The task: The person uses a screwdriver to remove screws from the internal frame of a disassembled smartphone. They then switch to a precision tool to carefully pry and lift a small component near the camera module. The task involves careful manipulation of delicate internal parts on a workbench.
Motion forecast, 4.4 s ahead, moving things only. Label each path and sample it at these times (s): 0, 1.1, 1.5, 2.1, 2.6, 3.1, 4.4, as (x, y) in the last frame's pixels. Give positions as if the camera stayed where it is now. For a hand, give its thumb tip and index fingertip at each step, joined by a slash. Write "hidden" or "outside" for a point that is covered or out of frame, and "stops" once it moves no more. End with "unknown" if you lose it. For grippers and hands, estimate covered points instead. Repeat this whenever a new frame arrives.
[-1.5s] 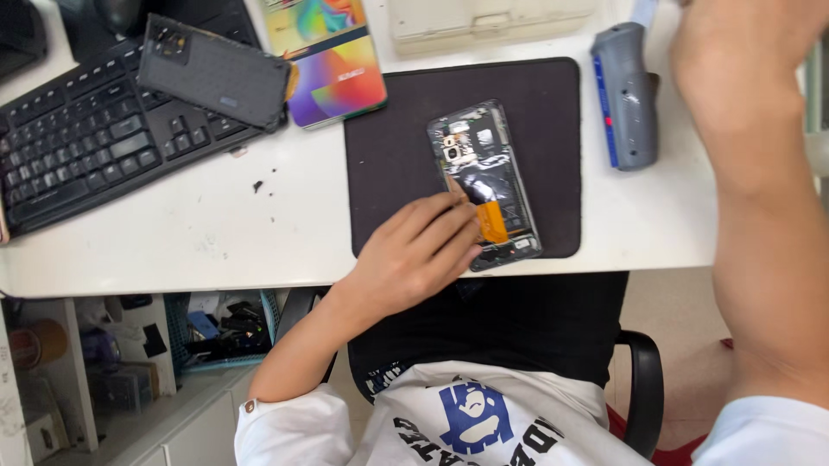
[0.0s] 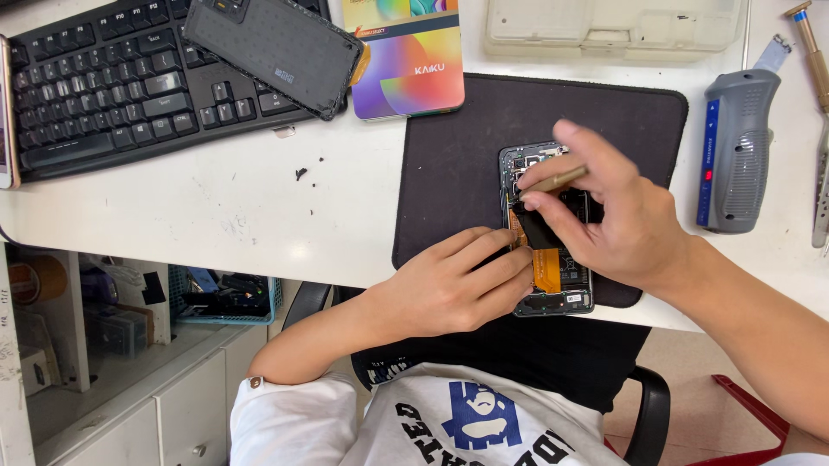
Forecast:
gold precision screwdriver: (554, 183) (527, 194) (517, 198) hidden hidden hidden hidden
left hand: (511, 293)/(522, 272) (487, 217)/(468, 159) (487, 209)/(469, 160) (487, 206)/(475, 153) (492, 199)/(476, 155) stops
right hand: (531, 199)/(552, 139) (516, 221)/(502, 185) (510, 215)/(502, 176) (518, 203)/(504, 170) (505, 206)/(521, 187) (527, 202)/(532, 185) (515, 220)/(514, 179)

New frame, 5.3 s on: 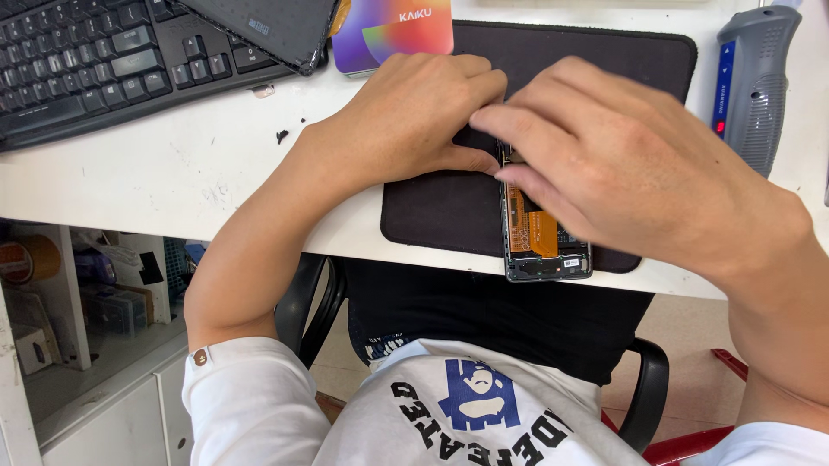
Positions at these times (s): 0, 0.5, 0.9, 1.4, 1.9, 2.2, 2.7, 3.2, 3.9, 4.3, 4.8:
gold precision screwdriver: (514, 157) (520, 155) (524, 153) (581, 116) (559, 107) (557, 104) (540, 113) (522, 122) (524, 119) (574, 83) (598, 64)
left hand: (489, 171)/(472, 113) (484, 171)/(467, 122) (484, 176)/(469, 123) (508, 151)/(509, 124) (480, 61)/(494, 43) (497, 74)/(478, 61) (495, 109)/(471, 89) (498, 114)/(487, 90) (490, 139)/(466, 120) (505, 141)/(486, 111) (503, 101)/(487, 83)
right hand: (518, 177)/(489, 126) (512, 174)/(496, 123) (532, 173)/(496, 122) (562, 132)/(551, 55) (540, 119)/(533, 43) (537, 120)/(527, 44) (503, 122)/(521, 84) (529, 137)/(493, 85) (529, 137)/(491, 58) (545, 101)/(552, 2) (573, 73)/(585, 3)

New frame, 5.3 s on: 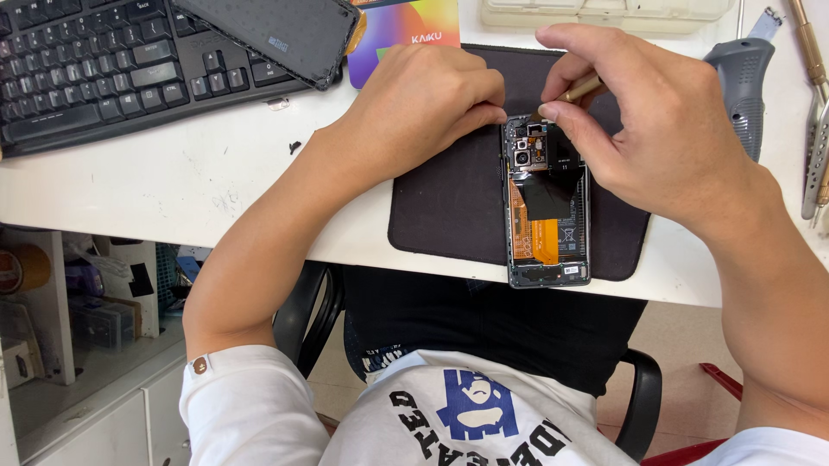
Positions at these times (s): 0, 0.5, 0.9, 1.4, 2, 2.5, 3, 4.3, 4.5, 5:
gold precision screwdriver: (574, 93) (560, 104) (558, 103) (554, 101) (559, 101) (590, 77) (613, 83) (582, 109) (573, 115) (601, 102)
left hand: (501, 117)/(486, 106) (502, 126)/(487, 112) (506, 125)/(492, 107) (503, 127)/(494, 110) (505, 124)/(495, 111) (514, 130)/(509, 112) (514, 115)/(505, 104) (515, 116)/(503, 101) (517, 111)/(503, 97) (514, 109)/(506, 98)
right hand: (551, 104)/(544, 35) (534, 115)/(532, 52) (533, 118)/(555, 100) (532, 123)/(519, 61) (543, 118)/(531, 45) (570, 96)/(585, 18) (589, 99)/(585, 19) (558, 121)/(544, 57) (578, 124)/(542, 57) (582, 121)/(572, 34)

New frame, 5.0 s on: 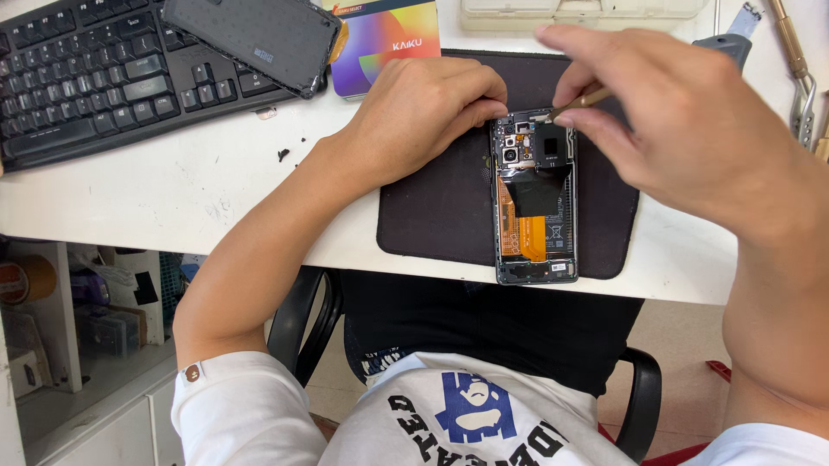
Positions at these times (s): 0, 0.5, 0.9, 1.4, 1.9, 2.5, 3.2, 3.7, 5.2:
gold precision screwdriver: (584, 101) (587, 88) (633, 78) (624, 79) (592, 99) (594, 102) (613, 86) (632, 84) (612, 118)
left hand: (501, 110)/(493, 100) (511, 132)/(502, 111) (506, 115)/(495, 106) (509, 117)/(495, 105) (509, 120)/(497, 107) (506, 117)/(495, 105) (513, 128)/(505, 111) (514, 128)/(502, 116) (510, 127)/(499, 115)
right hand: (567, 121)/(551, 36) (566, 103)/(573, 13) (608, 84)/(607, 2) (596, 94)/(589, 8) (593, 116)/(563, 50) (600, 121)/(558, 32) (591, 101)/outside (603, 100)/outside (592, 132)/(583, 76)

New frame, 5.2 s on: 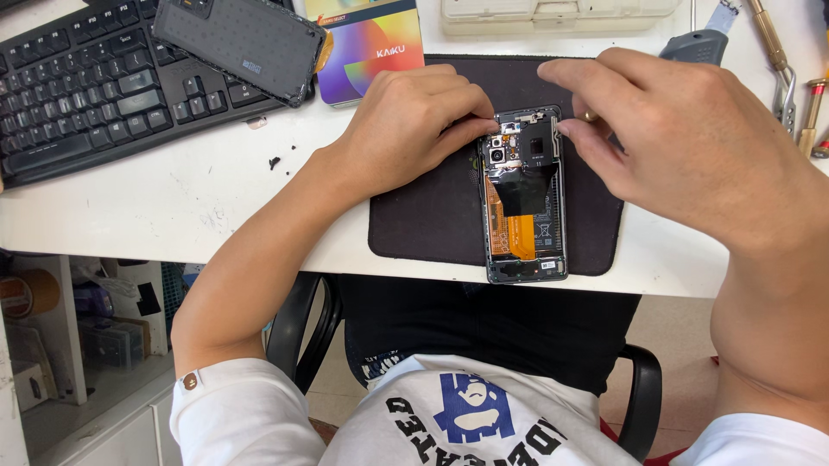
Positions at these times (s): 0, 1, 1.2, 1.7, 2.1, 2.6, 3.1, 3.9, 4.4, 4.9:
gold precision screwdriver: (587, 116) (587, 123) (586, 121) (590, 123) (597, 111) (616, 101) (586, 109) (566, 133) (545, 151) hidden
left hand: (491, 129)/(480, 118) (503, 136)/(495, 119) (503, 136)/(494, 119) (501, 137)/(493, 120) (500, 137)/(494, 120) (509, 147)/(503, 130) (510, 147)/(504, 131) (498, 130)/(488, 120) stops
right hand: (569, 131)/(556, 76) (580, 139)/(549, 81) (594, 134)/(548, 76) (586, 141)/(562, 78) (574, 141)/(568, 46) (593, 115)/(588, 14) (568, 123)/(562, 30) (554, 147)/(529, 71) (539, 163)/(519, 117) (547, 176)/(518, 138)

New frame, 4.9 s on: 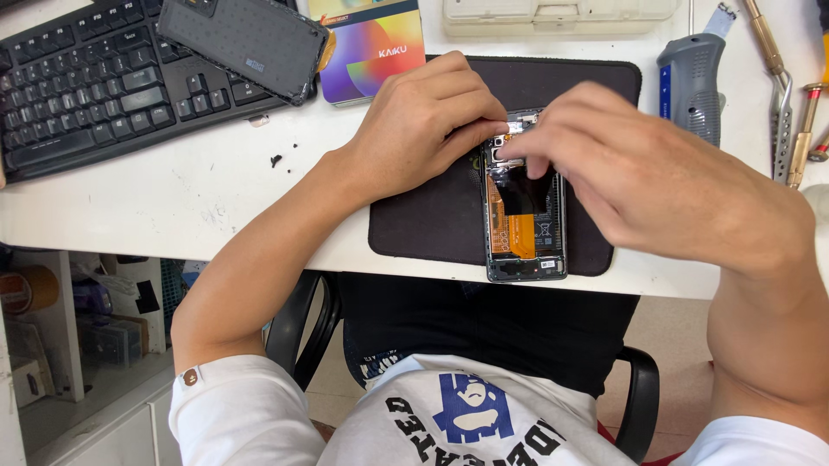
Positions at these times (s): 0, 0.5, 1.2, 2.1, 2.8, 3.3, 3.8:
gold precision screwdriver: hidden hidden (595, 123) (609, 127) (593, 139) (584, 145) (589, 140)
left hand: (499, 132)/(493, 120) (497, 134)/(493, 119) (504, 148)/(501, 130) (504, 146)/(503, 130) (505, 145)/(501, 130) (503, 144)/(498, 129) (513, 148)/(509, 133)
right hand: (548, 175)/(520, 137) (556, 171)/(512, 122) (574, 142)/(572, 35) (594, 139)/(570, 64) (570, 156)/(576, 113) (568, 170)/(544, 84) (574, 168)/(549, 78)

